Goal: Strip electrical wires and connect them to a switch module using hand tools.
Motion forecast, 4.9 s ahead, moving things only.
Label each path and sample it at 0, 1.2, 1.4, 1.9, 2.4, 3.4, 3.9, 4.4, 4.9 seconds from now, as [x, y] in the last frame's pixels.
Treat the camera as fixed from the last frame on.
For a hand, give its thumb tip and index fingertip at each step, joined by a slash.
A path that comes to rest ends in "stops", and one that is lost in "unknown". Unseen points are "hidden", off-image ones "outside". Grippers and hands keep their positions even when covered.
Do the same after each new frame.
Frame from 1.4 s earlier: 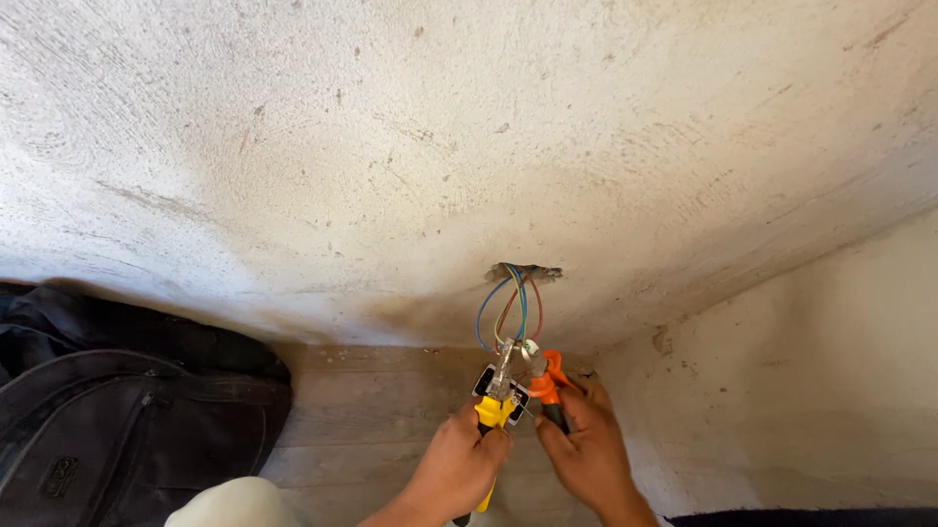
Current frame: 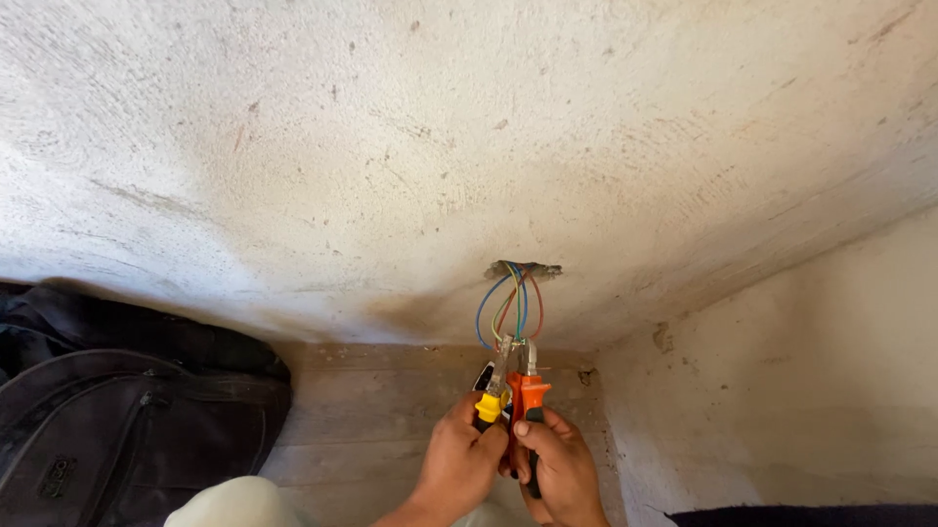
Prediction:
yellow-handled pliers: [490, 405] [492, 408] [493, 411] [496, 406] [493, 404] [520, 450] [446, 437] [443, 439] [419, 472]
orange-handled wire cutters: [529, 391] [524, 390] [525, 392] [544, 375] [548, 366] [531, 504] [530, 508] [528, 512] hidden
switch module with wire leads: [488, 384] [488, 384] [488, 384] [488, 384] [488, 384] [488, 384] [488, 384] [488, 384] [515, 397]
left hand: [497, 430]/[500, 406] [487, 433]/[497, 414] [489, 432]/[496, 423] [491, 433]/[495, 428] [485, 435]/[496, 429] [423, 481]/[440, 471] [398, 468]/[393, 461] [400, 466]/[395, 453] [402, 472]/[392, 452]
right hand: [523, 427]/[511, 426] [521, 429]/[510, 428] [528, 430]/[523, 437] [535, 416]/[542, 413] [555, 396]/[555, 378] outside/[529, 499] unknown

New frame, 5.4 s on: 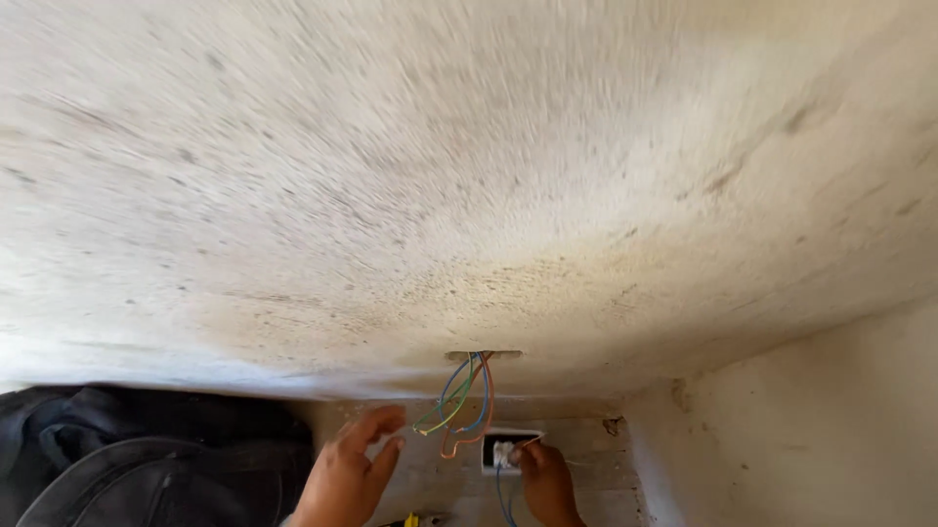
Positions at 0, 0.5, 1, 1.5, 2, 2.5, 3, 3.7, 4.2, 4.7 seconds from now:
switch module with wire leads: [507, 452] outside [464, 498] [490, 496] outside [462, 513] [439, 511] [433, 475] [419, 493] [381, 448]
bundle of coloured electrical wires: [463, 398] [463, 398] [474, 398] [489, 401] [483, 394] [485, 385] [485, 393] [469, 394] stops
left hand: [397, 448]/[395, 418] [436, 475]/[444, 439] [462, 467]/[478, 449] [469, 452]/[480, 443] [460, 450]/[477, 446] [454, 447]/[465, 443] [445, 458]/[453, 456] [447, 459]/[447, 459] [439, 459]/[432, 463] [439, 462]/[439, 455]
right hand: [522, 458]/[517, 459] outside [494, 480]/[483, 470] [520, 481]/[509, 484] [492, 491]/[483, 502] [480, 464]/[472, 452] [473, 462]/[469, 453] [500, 467]/[513, 461] [472, 463]/[473, 436] [477, 452]/[472, 445]

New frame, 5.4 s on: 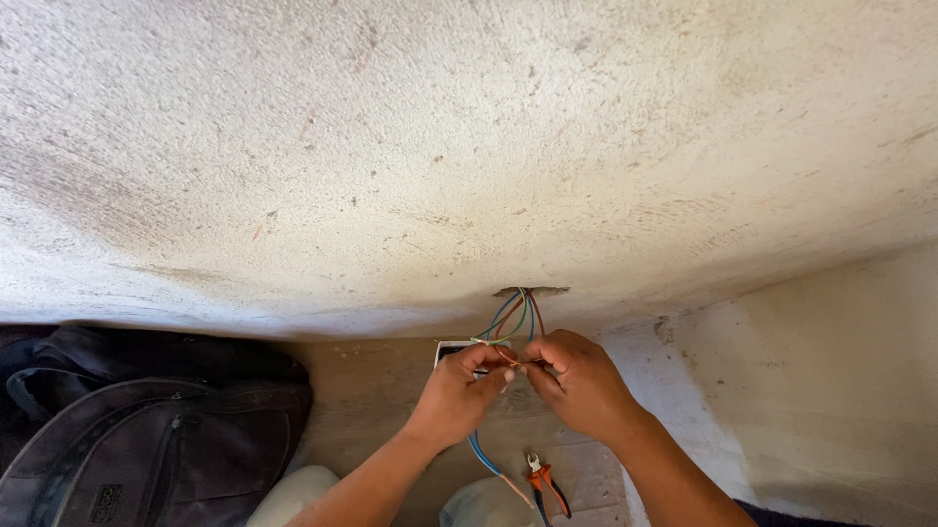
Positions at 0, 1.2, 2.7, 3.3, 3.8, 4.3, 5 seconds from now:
switch module with wire leads: [454, 356] [501, 395] [505, 392] [487, 382] [498, 397] [501, 412] [498, 404]
right hand: [528, 373]/[535, 365] [528, 364]/[525, 367] [526, 357]/[524, 341] [525, 361]/[514, 363] [523, 385]/[521, 353] [513, 363]/[514, 362] [527, 374]/[532, 355]

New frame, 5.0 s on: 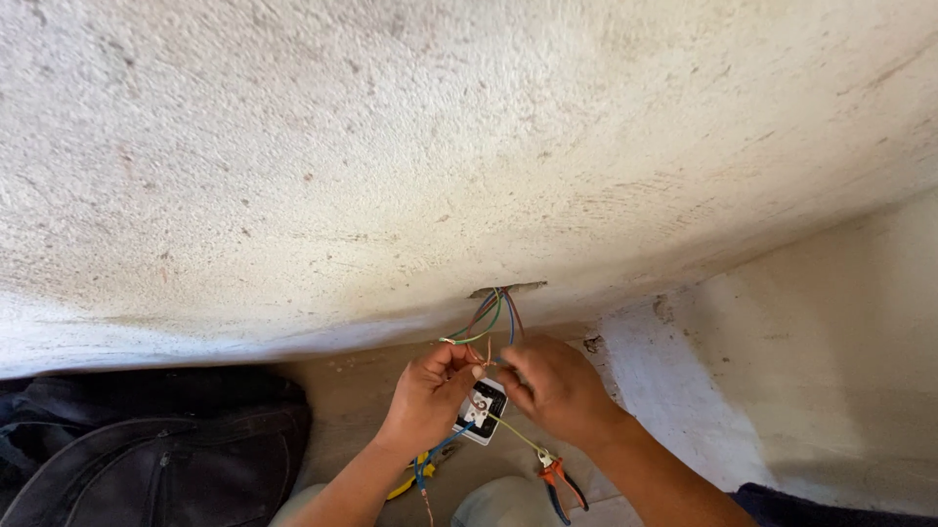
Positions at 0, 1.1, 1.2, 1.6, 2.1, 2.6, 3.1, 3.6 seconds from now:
switch module with wire leads: [479, 410] [477, 408] [474, 419] [478, 426] [485, 409] [479, 425] [467, 408] [462, 421]
right hand: [505, 377]/[507, 357] [507, 392]/[497, 369] [512, 383]/[496, 359] [497, 379]/[489, 359] [478, 368]/[496, 380] [489, 374]/[495, 359] [483, 366]/[485, 358] [509, 377]/[487, 349]

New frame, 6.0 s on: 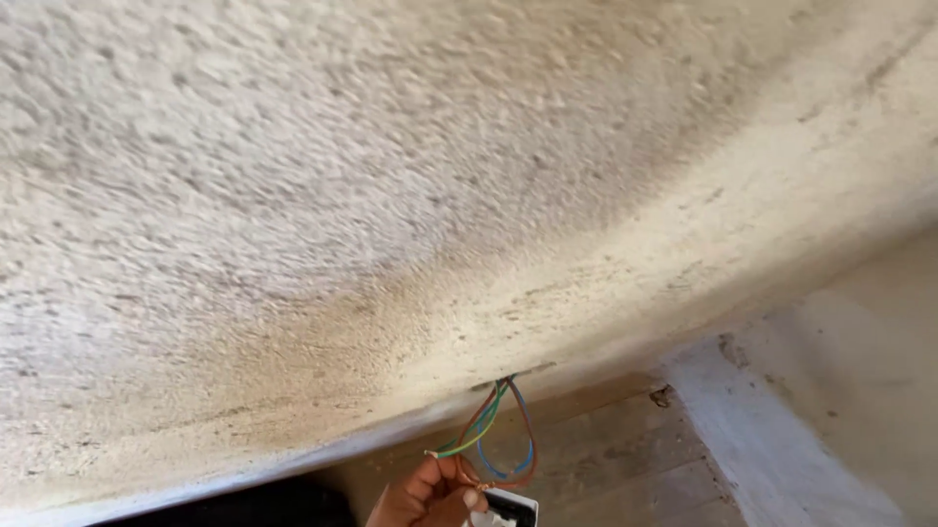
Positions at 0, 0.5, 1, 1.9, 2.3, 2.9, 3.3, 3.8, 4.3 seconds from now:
yellow-handled pliers: hidden hidden [716, 524] [577, 508] [583, 513] outside outside [597, 510] [600, 503]
switch module with wire leads: [506, 514] outside outside outside outside [419, 485] outside outside outside
left hand: [470, 498]/[474, 486] [462, 479]/[474, 465] [469, 497]/[481, 485] [485, 507]/[491, 496] [484, 511]/[490, 506] [481, 502]/[483, 494] [479, 496]/[485, 490] [481, 503]/[487, 497] [481, 506]/[487, 503]

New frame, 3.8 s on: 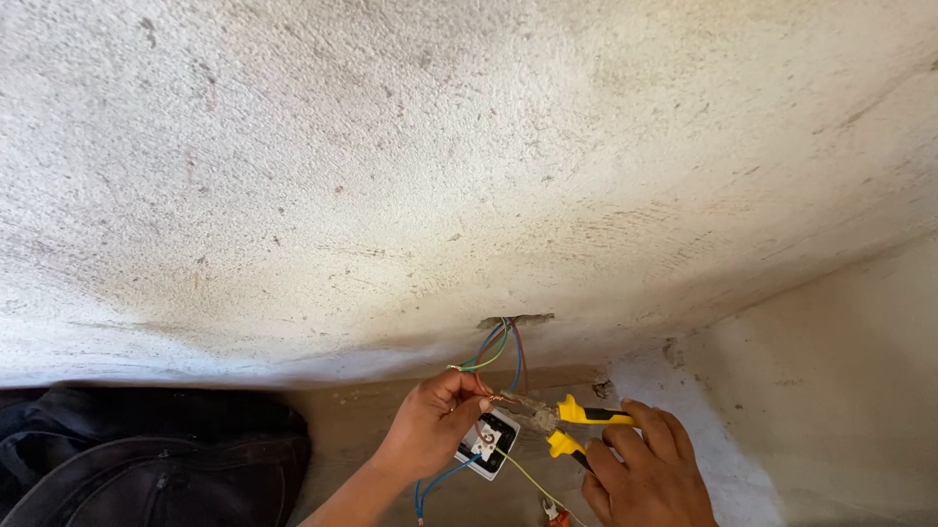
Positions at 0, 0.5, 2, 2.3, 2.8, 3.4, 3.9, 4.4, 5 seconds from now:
yellow-handled pliers: [569, 429] [571, 424] [543, 427] [535, 420] [531, 402] [537, 404] [545, 439] [519, 456] [569, 422]
switch module with wire leads: [487, 442] [489, 440] [472, 450] [469, 445] [480, 470] [487, 465] [484, 429] [429, 389] [476, 454]
left hand: [483, 407]/[489, 403] [485, 407]/[490, 405] [472, 391]/[479, 389] [470, 386]/[476, 383] [468, 388]/[472, 386] [475, 391]/[479, 388] [478, 400]/[482, 394] stops
right hand: [589, 470]/[589, 452] [587, 465]/[591, 447] [556, 475]/[557, 448] [550, 470]/[545, 435] [535, 434]/[538, 412] [537, 432]/[543, 415] [563, 492]/[560, 473] [548, 496]/[525, 500] [596, 464]/[599, 451]

